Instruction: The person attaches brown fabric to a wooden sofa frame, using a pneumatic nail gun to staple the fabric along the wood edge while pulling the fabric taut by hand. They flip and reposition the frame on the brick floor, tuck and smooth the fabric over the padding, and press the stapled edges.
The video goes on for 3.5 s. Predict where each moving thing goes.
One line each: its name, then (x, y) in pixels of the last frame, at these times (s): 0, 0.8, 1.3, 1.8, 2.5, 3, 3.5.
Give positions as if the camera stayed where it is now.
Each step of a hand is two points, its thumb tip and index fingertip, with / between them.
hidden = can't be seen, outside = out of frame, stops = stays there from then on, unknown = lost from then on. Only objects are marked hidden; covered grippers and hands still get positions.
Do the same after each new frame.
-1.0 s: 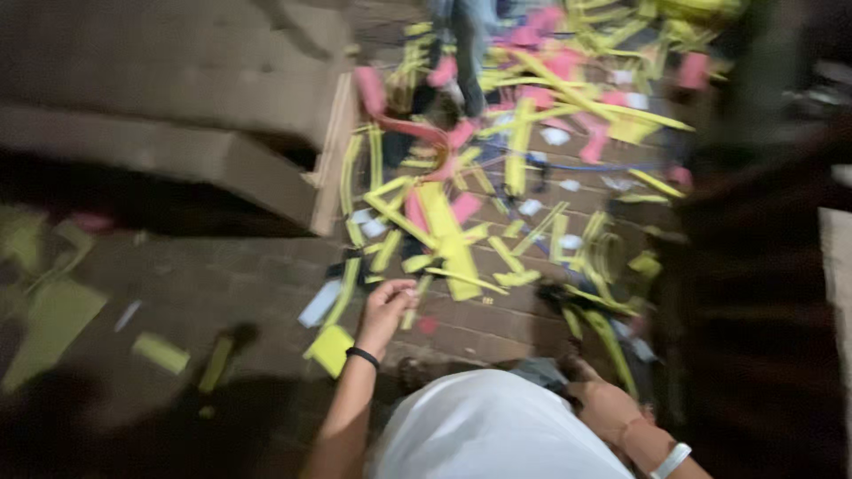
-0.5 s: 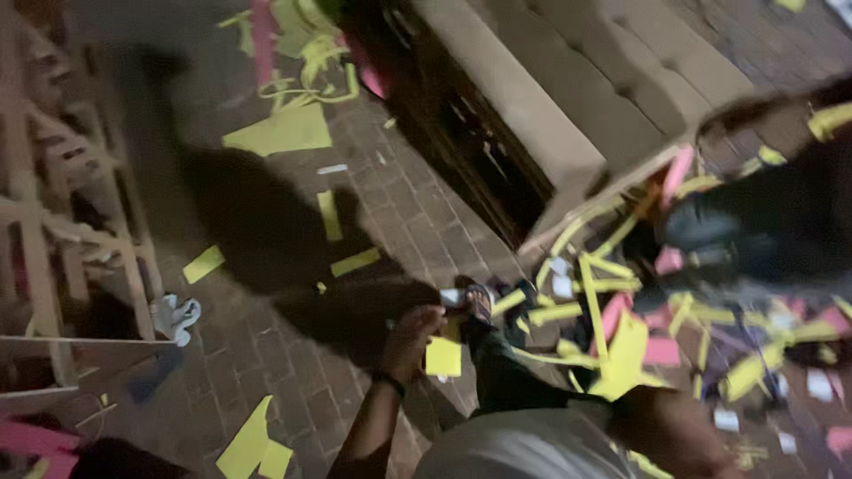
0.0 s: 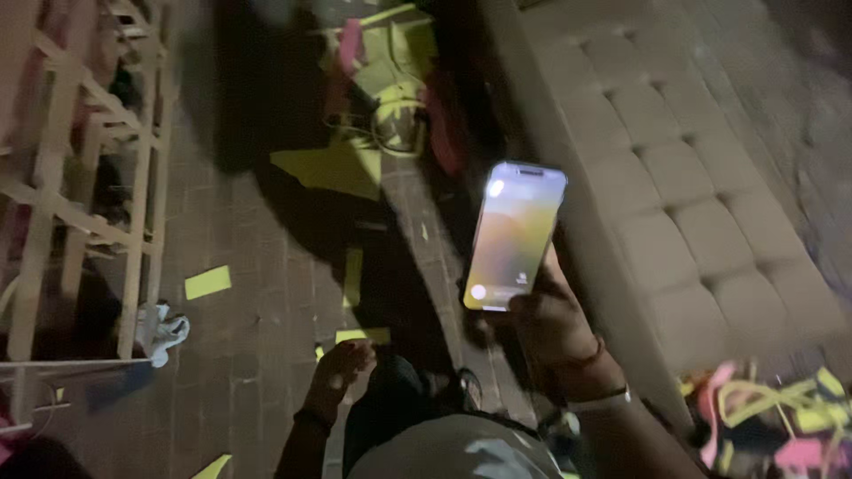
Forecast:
smartphone: (514, 237) outside outside hidden hidden hidden hidden
left hand: (358, 345)/(367, 348) (326, 49)/(333, 58) outside/(326, 11) outside outside outside outside
right hand: (505, 297)/(505, 231) outside outside outside outside outside outside

